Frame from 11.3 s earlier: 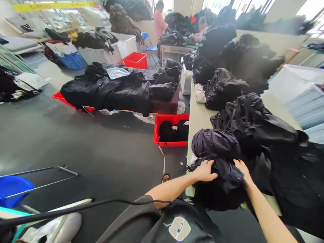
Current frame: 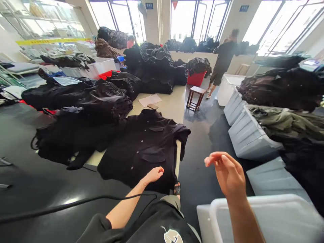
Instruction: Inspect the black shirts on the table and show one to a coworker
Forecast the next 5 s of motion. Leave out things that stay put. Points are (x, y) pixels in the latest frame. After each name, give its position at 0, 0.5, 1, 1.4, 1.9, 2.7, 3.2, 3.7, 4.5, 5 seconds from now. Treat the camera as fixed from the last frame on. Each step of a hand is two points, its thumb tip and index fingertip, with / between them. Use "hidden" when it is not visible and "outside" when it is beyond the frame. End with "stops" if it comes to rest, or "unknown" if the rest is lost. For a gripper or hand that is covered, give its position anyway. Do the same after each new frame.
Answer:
left hand: (162, 173)/(165, 173) (163, 142)/(161, 142) (154, 122)/(153, 124) (154, 126)/(153, 128) (154, 128)/(153, 130) (154, 129)/(155, 131) (154, 128)/(153, 130) stops
right hand: (224, 157)/(214, 157) (186, 113)/(185, 116) (169, 101)/(169, 104) (152, 102)/(152, 104) (153, 104)/(154, 104) (149, 103)/(151, 104) (152, 104)/(154, 105) (153, 105)/(154, 105) (151, 103)/(153, 105) (150, 103)/(153, 104)

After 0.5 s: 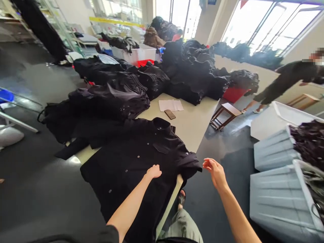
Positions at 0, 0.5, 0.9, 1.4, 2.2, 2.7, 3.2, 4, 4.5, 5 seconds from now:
left hand: (162, 171)/(159, 170) (163, 137)/(161, 139) (161, 141)/(159, 142) (160, 143)/(159, 145) (160, 144)/(160, 146) (160, 143)/(159, 144) stops
right hand: (209, 160)/(205, 161) (192, 118)/(190, 121) (173, 109)/(172, 110) (173, 110)/(173, 111) (169, 108)/(171, 109) (172, 111)/(173, 112) (172, 111)/(173, 112) (170, 108)/(172, 111) (169, 108)/(173, 110) (178, 114)/(177, 116)

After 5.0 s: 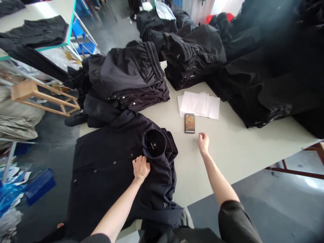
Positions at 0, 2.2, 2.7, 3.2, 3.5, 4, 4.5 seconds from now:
left hand: (146, 162)/(146, 161) outside/(171, 234) (174, 237)/(179, 231) (158, 200)/(161, 196) (160, 191)/(161, 189) (160, 188)/(160, 187) (160, 188)/(160, 187)

